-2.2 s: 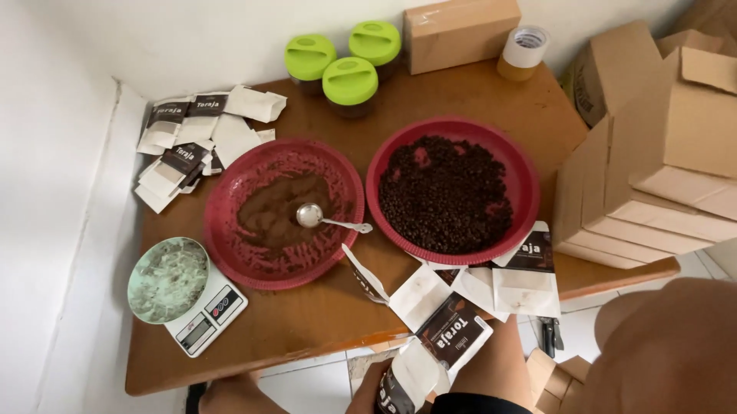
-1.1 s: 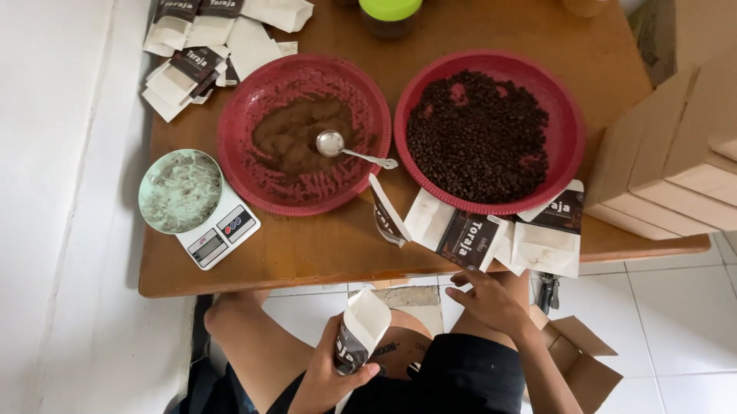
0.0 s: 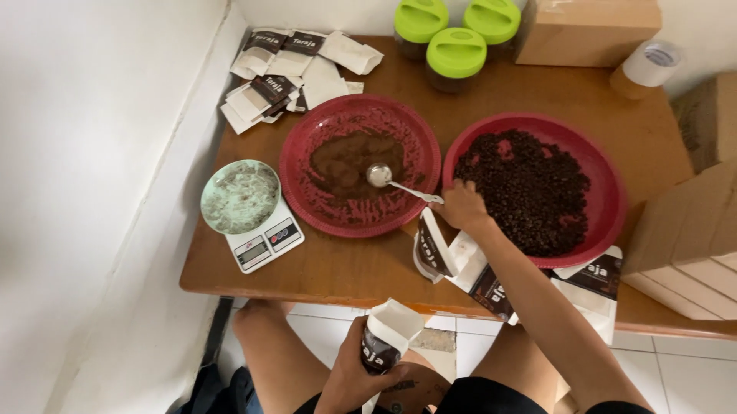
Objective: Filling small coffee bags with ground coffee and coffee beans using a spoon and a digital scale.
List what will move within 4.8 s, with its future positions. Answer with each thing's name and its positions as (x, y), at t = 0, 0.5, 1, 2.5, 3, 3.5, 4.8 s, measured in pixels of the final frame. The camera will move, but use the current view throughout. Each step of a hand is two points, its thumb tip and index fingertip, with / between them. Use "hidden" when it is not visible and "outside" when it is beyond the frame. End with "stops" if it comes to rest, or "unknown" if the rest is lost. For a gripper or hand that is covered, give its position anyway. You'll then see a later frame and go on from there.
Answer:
open Toraja coffee bag: (386, 342) (388, 303) (478, 380) (578, 225) (497, 144) (474, 155) (529, 173)
metal spoon: (400, 185) (459, 165) (562, 239) (599, 185) (595, 189) (598, 178) (632, 164)
left hand: (409, 367)/(383, 324) (425, 323)/(386, 284) outside/(480, 348) (601, 269)/(567, 196) (498, 178)/(507, 118) (481, 187)/(491, 133) (556, 194)/(523, 150)
right hand: (430, 203)/(447, 195) (501, 190)/(492, 195) (580, 288)/(574, 292) (616, 201)/(604, 196) (618, 193)/(596, 211) (627, 188)/(605, 192) (656, 186)/(639, 184)

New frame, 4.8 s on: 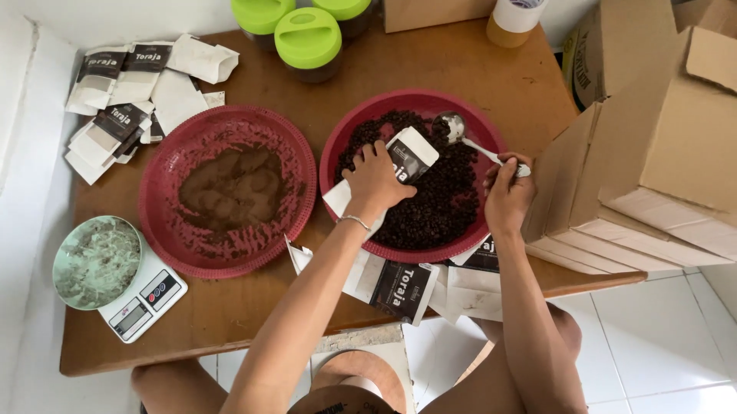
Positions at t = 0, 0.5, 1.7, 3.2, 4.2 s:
open Toraja coffee bag: (389, 171) (401, 189) (388, 177) (453, 198) (444, 201)
metal spoon: (478, 146) (486, 146) (459, 132) (432, 157) (418, 173)
left hand: (419, 190)/(380, 145) (431, 198)/(386, 167) (416, 184)/(370, 156) (457, 246)/(435, 158) (429, 168)/(428, 166)
right hand: (514, 161)/(499, 160) (524, 162)/(507, 161) (501, 165)/(485, 152) (433, 219)/(450, 170) (418, 215)/(471, 150)

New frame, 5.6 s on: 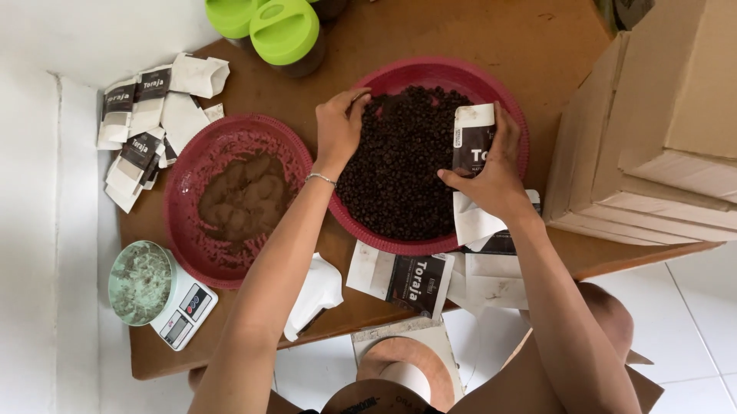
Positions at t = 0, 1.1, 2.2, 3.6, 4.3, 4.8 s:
open Toraja coffee bag: (476, 163) (476, 166) (473, 168) (464, 170) stops
metal spoon: hidden (369, 102) (344, 157) (313, 151) (310, 139) (327, 144)
white-backed Toraja coffee bag: (313, 294) (280, 281) (278, 299) (272, 305) stops
left hand: (366, 95)/(373, 89) (354, 90)/(359, 95) (339, 156)/(342, 149) (289, 139)/(298, 156) (291, 123)/(294, 138) (306, 139)/(312, 165)
right hand: (439, 178)/(496, 103) (441, 178)/(491, 109) (439, 185)/(486, 110) (436, 188)/(474, 115) stops

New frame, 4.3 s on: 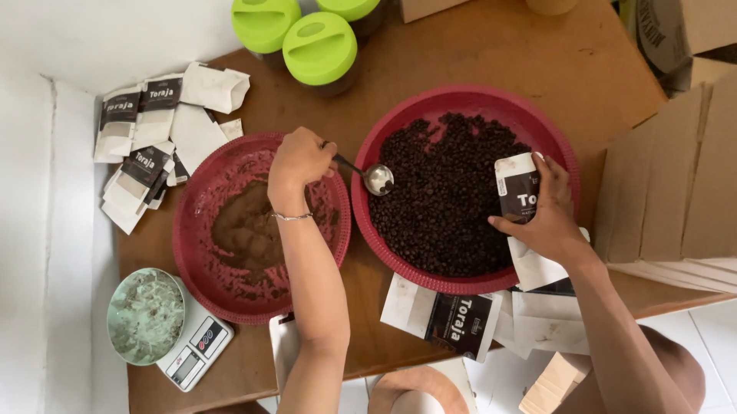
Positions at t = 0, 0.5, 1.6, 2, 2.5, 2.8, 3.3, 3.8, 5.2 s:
open Toraja coffee bag: (524, 207) (522, 212) (523, 218) (517, 218) (503, 224) (499, 226) (501, 220) (503, 218) (558, 204)
metal spoon: (354, 168) (378, 176) (431, 172) (430, 166) (423, 164) (432, 178) (423, 174) (467, 196) (427, 183)
left hand: (335, 150)/(335, 166) (355, 171)/(360, 198) (391, 181)/(401, 169) (390, 175)/(402, 164) (364, 170)/(382, 162) (371, 193)/(388, 182) (371, 191)/(386, 178) (420, 221)/(430, 201) (402, 208)/(402, 188)
right hand: (491, 225)/(533, 153) (489, 229)/(532, 157) (489, 240)/(531, 162) (485, 243)/(522, 164) (467, 255)/(521, 166) (461, 250)/(522, 170) (463, 241)/(521, 163) (460, 237)/(532, 167) (510, 205)/(600, 154)

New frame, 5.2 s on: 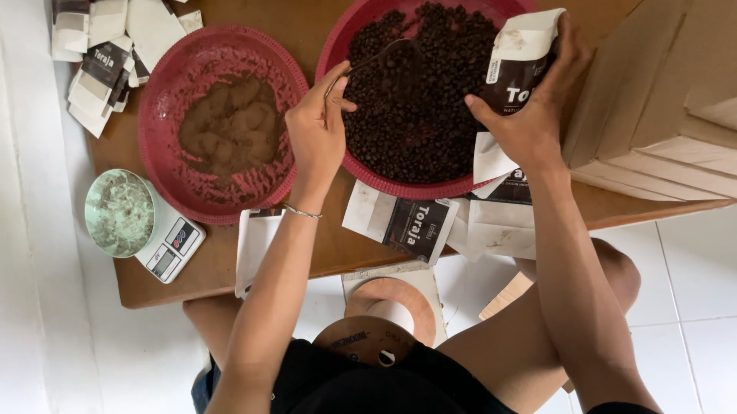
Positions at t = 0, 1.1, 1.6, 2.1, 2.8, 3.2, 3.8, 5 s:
open Toraja coffee bag: (514, 90) (505, 93) (506, 93) (500, 92) (491, 101) (467, 112) (461, 118) (501, 100)
metal spoon: (371, 60) (369, 118) (370, 59) (350, 97) (355, 105) (342, 65) (346, 54) (371, 137)
left hand: (342, 87)/(346, 67) (352, 77)/(343, 111) (358, 57)/(362, 44) (329, 95)/(336, 102) (311, 101)/(320, 128) (300, 78)/(316, 73) (300, 73)/(313, 60) (338, 121)/(340, 153)
right hand: (468, 95)/(562, 21) (461, 98)/(546, 27) (461, 98)/(545, 26) (455, 99)/(535, 26) (448, 117)/(518, 34) (435, 142)/(476, 45) (431, 151)/(464, 50) (459, 123)/(527, 33)

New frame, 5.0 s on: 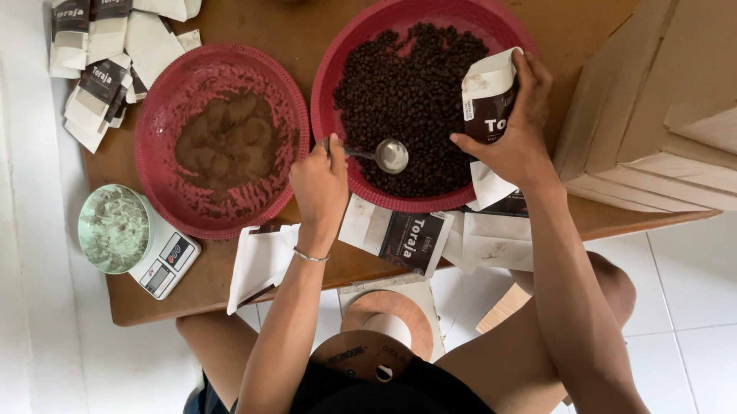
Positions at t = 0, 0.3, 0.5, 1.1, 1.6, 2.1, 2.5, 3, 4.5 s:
open Toraja coffee bag: (492, 117) (486, 118) (483, 119) (449, 137) (445, 131) (449, 123) (459, 118) (506, 103) (464, 117)
metal spoon: (366, 153) (372, 145) (370, 145) (341, 88) (364, 78) (382, 74) (373, 62) (369, 133) (356, 71)
left hand: (335, 138)/(336, 168) (339, 126)/(349, 149) (330, 128)/(343, 150) (286, 86)/(307, 92) (315, 88)/(330, 79) (338, 99)/(348, 83) (314, 101)/(328, 96) (324, 132)/(338, 134) (303, 86)/(320, 76)
right hand: (451, 140)/(515, 55) (447, 138)/(510, 54) (444, 139)/(503, 56) (425, 175)/(447, 76) (417, 169)/(456, 69) (413, 153)/(473, 60) (421, 150)/(488, 57) (456, 118)/(555, 42) (428, 148)/(480, 55)

